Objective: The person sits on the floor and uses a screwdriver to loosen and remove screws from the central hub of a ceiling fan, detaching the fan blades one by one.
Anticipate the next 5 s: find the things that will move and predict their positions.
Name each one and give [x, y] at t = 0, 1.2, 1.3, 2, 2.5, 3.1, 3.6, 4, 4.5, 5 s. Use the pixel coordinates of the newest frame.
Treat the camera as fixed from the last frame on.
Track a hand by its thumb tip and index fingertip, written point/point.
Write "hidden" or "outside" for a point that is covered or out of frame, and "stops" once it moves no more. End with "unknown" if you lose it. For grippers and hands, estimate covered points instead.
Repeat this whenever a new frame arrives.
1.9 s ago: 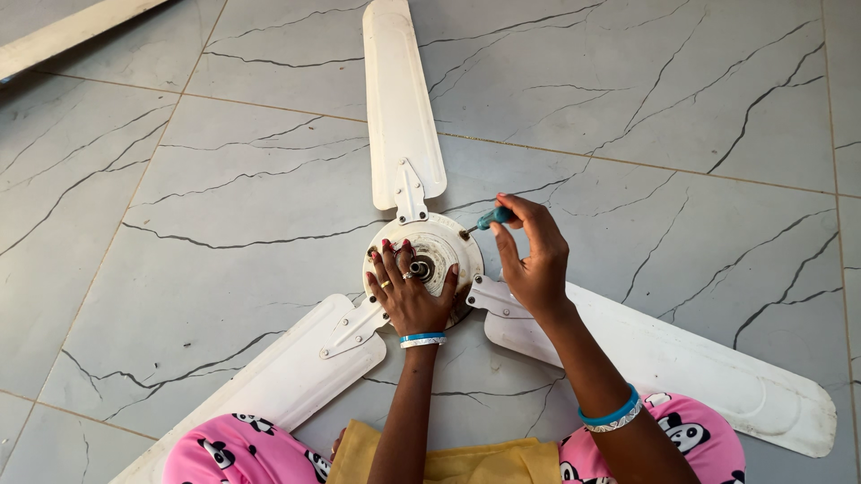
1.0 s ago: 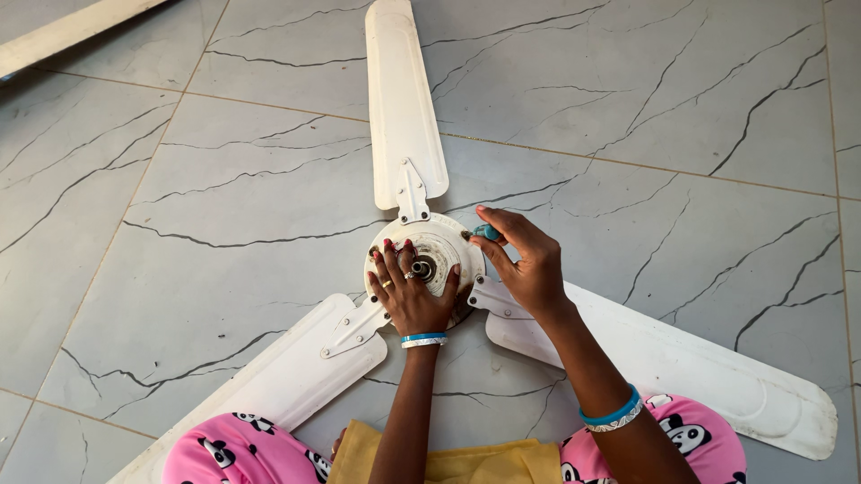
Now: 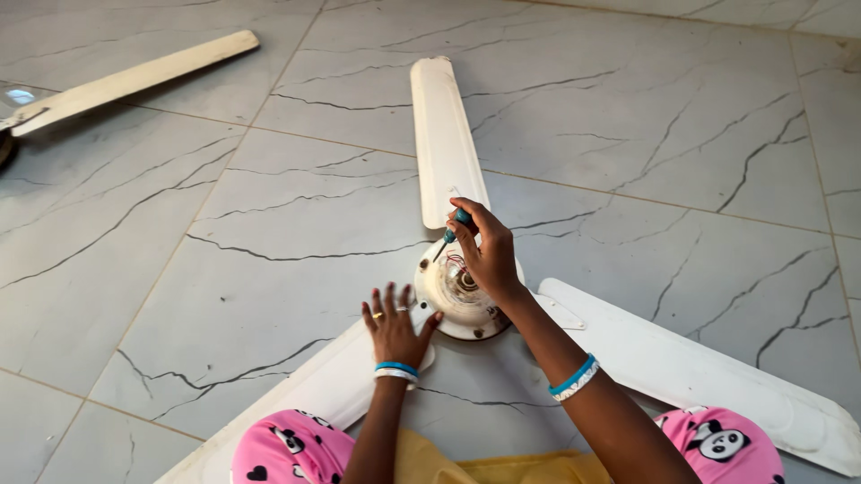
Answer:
teal-handled screwdriver: [451, 234] [422, 233] [417, 234] [415, 233] [422, 240] stops
right hand: [449, 224]/[453, 202] [415, 237]/[419, 206] [405, 237]/[411, 211] [416, 227]/[403, 210] [426, 236]/[419, 231] [406, 250]/[420, 236] [418, 244]/[410, 236] [411, 248]/[424, 235] [424, 247]/[415, 229] [414, 252]/[412, 216]

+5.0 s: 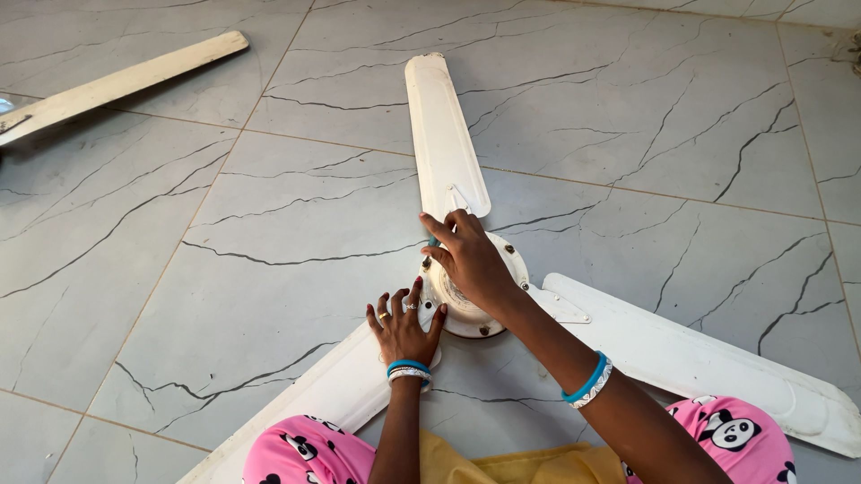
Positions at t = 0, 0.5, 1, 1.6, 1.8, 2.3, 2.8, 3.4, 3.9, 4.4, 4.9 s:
teal-handled screwdriver: [433, 242] [430, 238] [433, 240] [430, 242] [433, 244] [437, 238] [433, 238] [431, 240] [432, 237] [454, 245] [502, 296]
right hand: [426, 254]/[423, 219] [428, 241]/[422, 216] [432, 238]/[429, 218] [426, 245]/[425, 222] [425, 248]/[428, 230] [433, 242]/[433, 218] [426, 238]/[426, 218] [424, 242]/[423, 219] [425, 240]/[426, 215] [457, 248]/[458, 220] [505, 293]/[508, 262]

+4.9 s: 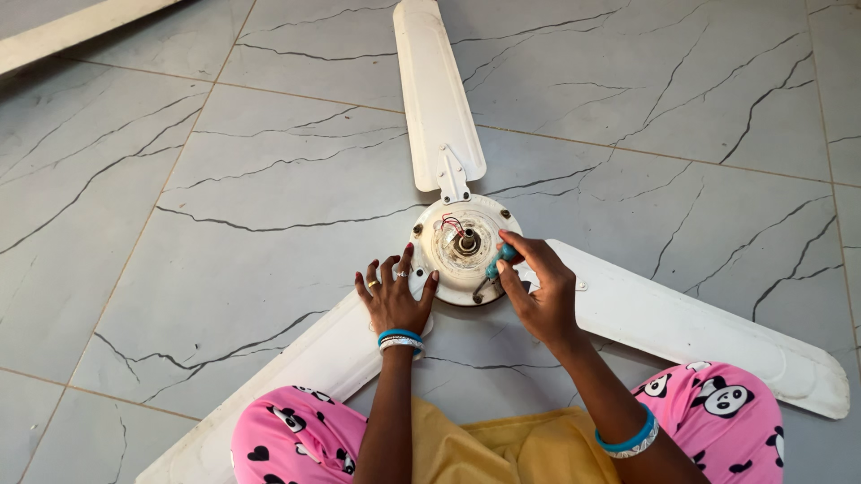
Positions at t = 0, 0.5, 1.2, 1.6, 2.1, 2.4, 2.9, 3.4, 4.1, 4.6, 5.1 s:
teal-handled screwdriver: [496, 266] [500, 273] [498, 274] [498, 276] [499, 274] [496, 280] [499, 276] [499, 275] [554, 246] [546, 247] [547, 248]
right hand: [499, 263]/[503, 230] [503, 274]/[505, 243] [502, 277]/[503, 252] [498, 279]/[502, 253] [500, 278]/[505, 251] [488, 288]/[489, 260] [492, 283]/[496, 258] [496, 280]/[499, 251] [560, 240]/[573, 217] [548, 247]/[558, 222] [549, 246]/[558, 225]

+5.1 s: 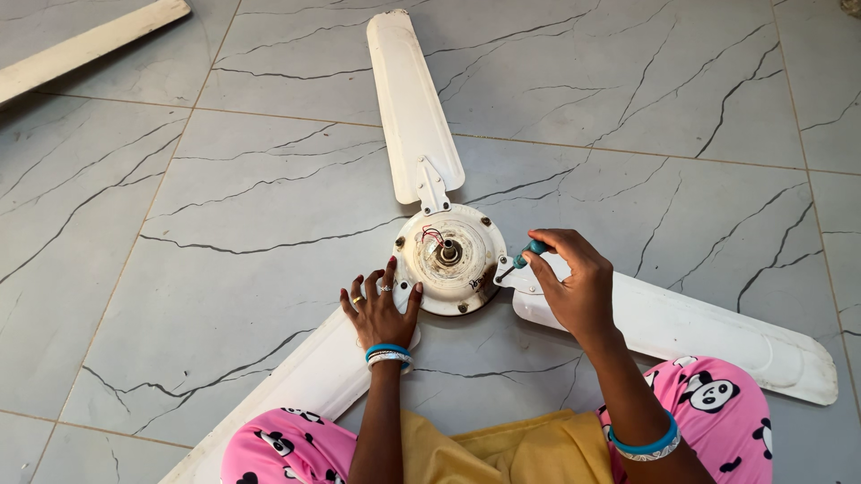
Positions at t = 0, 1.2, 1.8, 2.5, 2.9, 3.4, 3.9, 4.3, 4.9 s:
teal-handled screwdriver: [523, 257] [519, 257] [511, 260] [403, 267] stops
left hand: [422, 287]/[391, 259] [422, 288]/[392, 259] [410, 285]/[392, 260] [397, 290]/[393, 263] stops
right hand: [525, 254]/[532, 233] [527, 256]/[522, 230] [516, 258]/[524, 236] [399, 264]/[400, 238] [401, 264]/[401, 239] [402, 263]/[398, 239] [403, 263]/[400, 239] [403, 267]/[399, 242] [396, 277]/[397, 244]

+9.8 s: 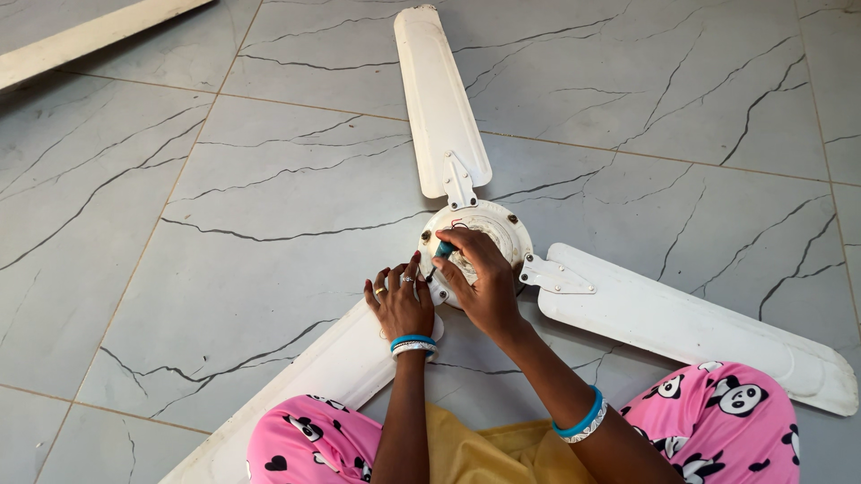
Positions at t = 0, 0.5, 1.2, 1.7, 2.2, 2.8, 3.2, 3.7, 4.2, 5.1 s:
teal-handled screwdriver: [441, 254] [442, 255] [447, 264] [447, 268] [446, 269] [463, 258] [538, 232] [568, 239] stops
left hand: [419, 279]/[417, 256] [420, 279]/[417, 256] [419, 280]/[416, 256] [420, 279]/[417, 257] [415, 283]/[404, 261] [411, 281]/[399, 267] [409, 280]/[402, 270] [407, 279]/[400, 271] [408, 279]/[400, 272] [447, 313]/[446, 277]
right hand: [437, 262]/[441, 234] [438, 262]/[442, 236] [426, 266]/[443, 252] [428, 272]/[438, 253] [428, 272]/[438, 250] [456, 256]/[462, 236] [534, 229]/[543, 207] [565, 232]/[574, 215] [564, 234]/[573, 215] [561, 236]/[567, 217]

